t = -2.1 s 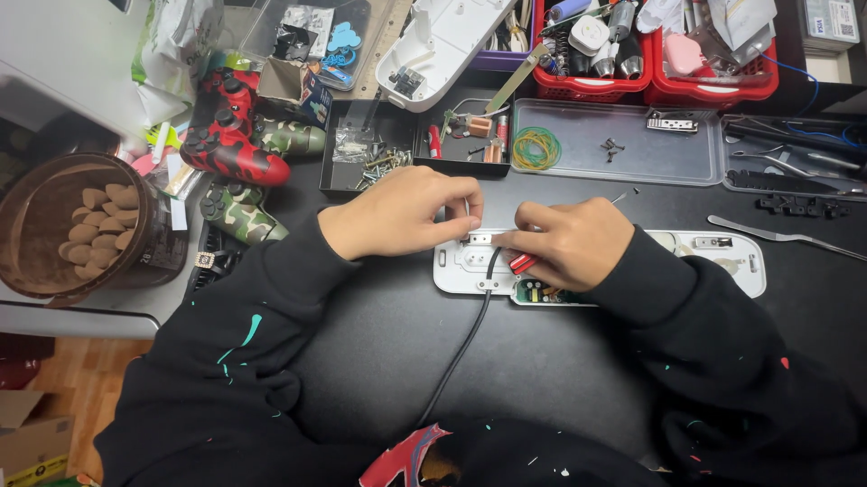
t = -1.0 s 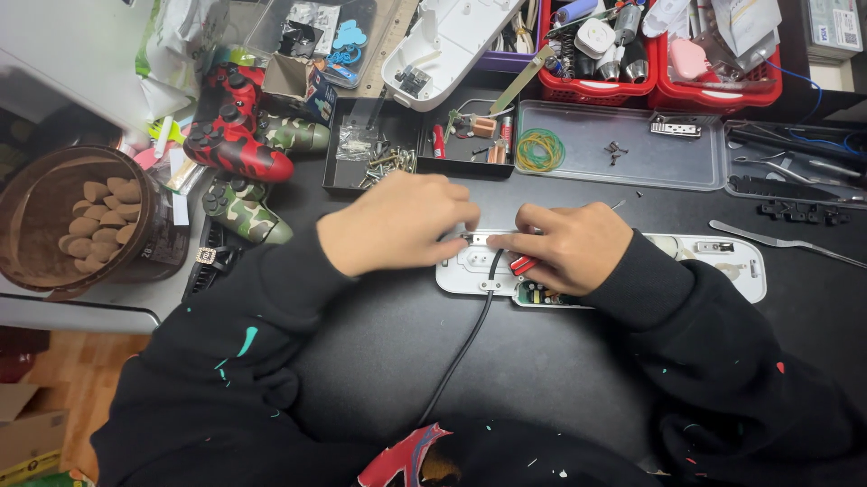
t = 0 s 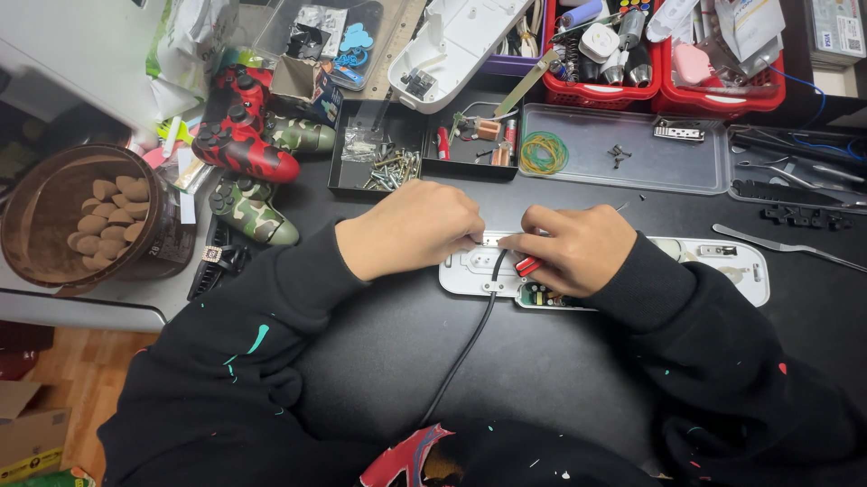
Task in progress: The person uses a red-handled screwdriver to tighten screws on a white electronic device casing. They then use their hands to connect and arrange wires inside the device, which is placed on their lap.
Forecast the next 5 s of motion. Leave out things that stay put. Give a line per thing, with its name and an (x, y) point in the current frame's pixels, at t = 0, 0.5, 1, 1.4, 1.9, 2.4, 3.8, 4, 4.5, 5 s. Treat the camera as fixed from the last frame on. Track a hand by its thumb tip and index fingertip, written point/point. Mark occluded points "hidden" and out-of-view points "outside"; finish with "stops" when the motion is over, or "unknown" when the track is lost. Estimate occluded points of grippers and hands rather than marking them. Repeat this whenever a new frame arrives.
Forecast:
left hand: (468, 241)/(470, 240) (472, 242)/(470, 235) (475, 241)/(468, 237) (486, 238)/(479, 232) (484, 235)/(480, 232) (490, 228)/(476, 231) (485, 237)/(481, 235) (478, 243)/(480, 241) (468, 249)/(475, 244) (471, 250)/(478, 244)

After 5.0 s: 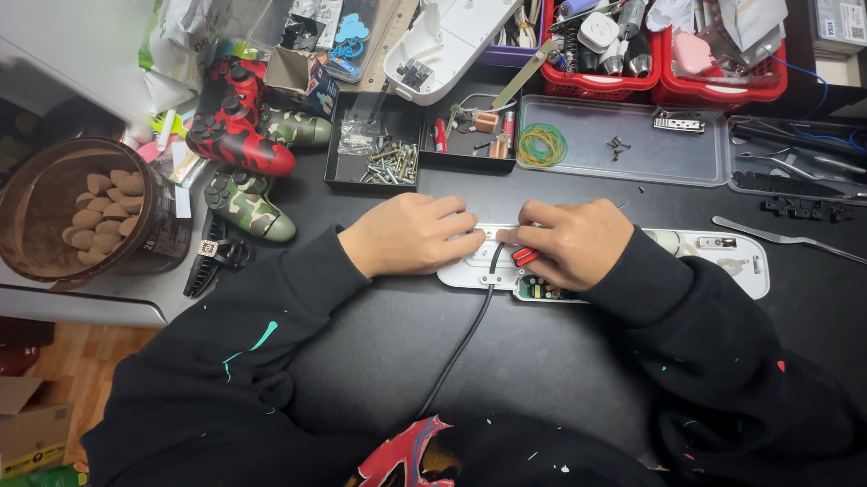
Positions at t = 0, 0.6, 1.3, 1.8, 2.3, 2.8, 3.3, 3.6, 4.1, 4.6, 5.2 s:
left hand: (469, 244)/(476, 237) (468, 240)/(469, 238) (468, 239)/(470, 238) (465, 212)/(456, 211) (446, 182)/(431, 187) (411, 157)/(399, 172) (438, 203)/(436, 209) (439, 207)/(436, 209) (480, 234)/(479, 234) stops

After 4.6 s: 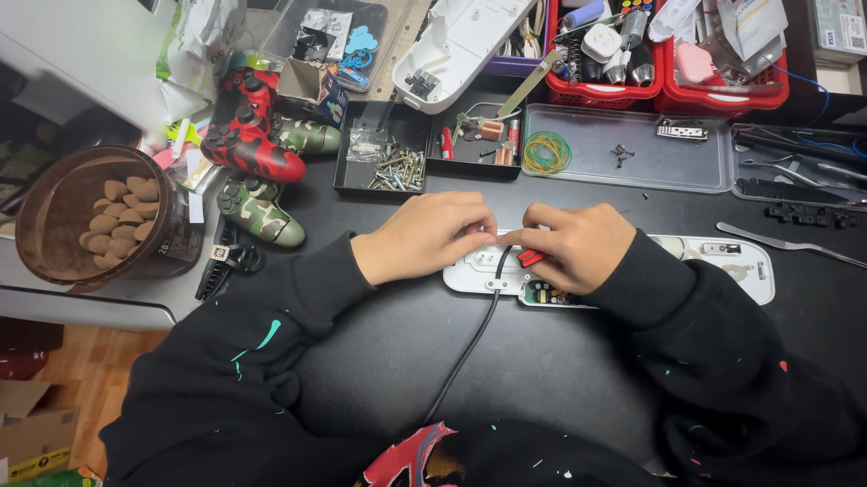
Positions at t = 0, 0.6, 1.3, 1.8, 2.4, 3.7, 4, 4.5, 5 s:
red-handled screwdriver: (532, 257) (532, 256) (532, 254) (534, 251) (551, 228) (546, 210) stops
right hand: (527, 259)/(515, 247) (527, 262)/(512, 246) (527, 258)/(516, 247) (528, 254)/(522, 243) (541, 226)/(539, 215) (533, 222)/(538, 200) (533, 222)/(538, 202) (526, 230)/(531, 183) (542, 220)/(526, 188)

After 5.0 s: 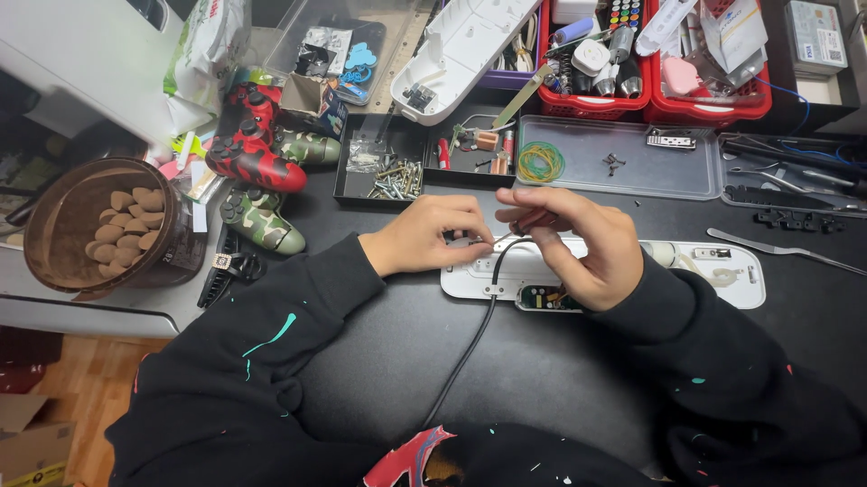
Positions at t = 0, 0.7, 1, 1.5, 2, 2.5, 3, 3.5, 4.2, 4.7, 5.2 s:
red-handled screwdriver: (531, 221) (527, 235) (527, 233) (525, 235) (528, 238) (524, 240) (531, 238) (529, 236) (528, 239) stops
right hand: (532, 225)/(516, 194) (521, 236)/(515, 224) (536, 229)/(509, 204) (523, 238)/(516, 218) (537, 237)/(501, 211) (524, 238)/(505, 219) (543, 235)/(507, 205) (527, 235)/(514, 194) (530, 243)/(510, 219) (534, 239)/(518, 196) (519, 248)/(513, 230)

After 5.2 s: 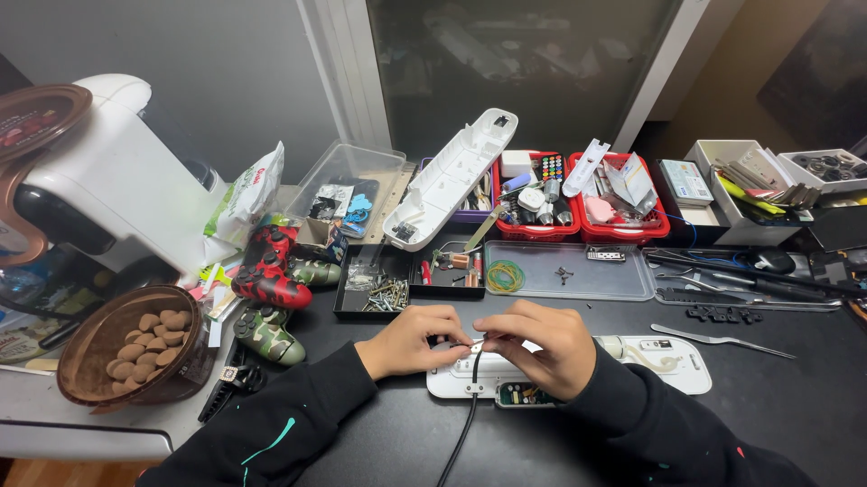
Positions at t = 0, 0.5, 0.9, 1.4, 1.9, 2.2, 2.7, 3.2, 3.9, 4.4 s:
right hand: (486, 342)/(479, 327) (500, 333)/(481, 298) (488, 343)/(476, 324) (500, 334)/(472, 305) (498, 336)/(482, 299) (489, 342)/(477, 318) (486, 347)/(476, 324) (488, 344)/(476, 318) (493, 341)/(477, 303) (485, 346)/(480, 329)

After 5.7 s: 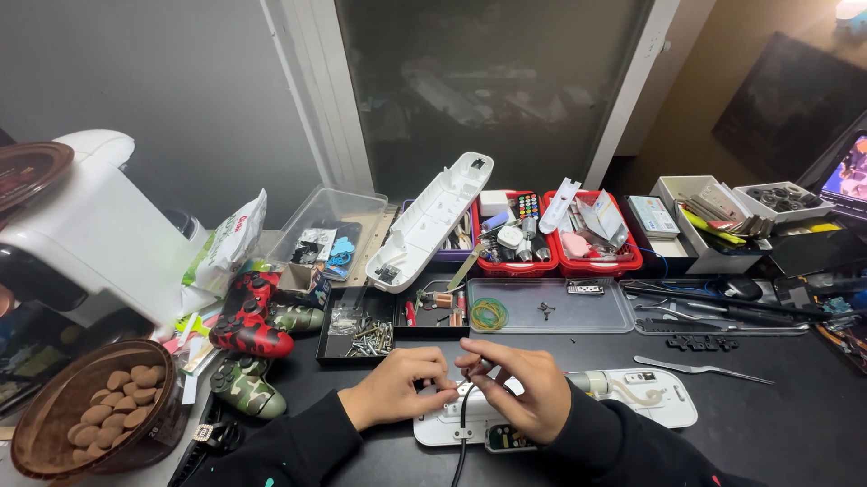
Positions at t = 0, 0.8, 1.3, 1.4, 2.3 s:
right hand: (482, 376)/(466, 341) (475, 373)/(457, 344) (464, 377)/(458, 360) stops

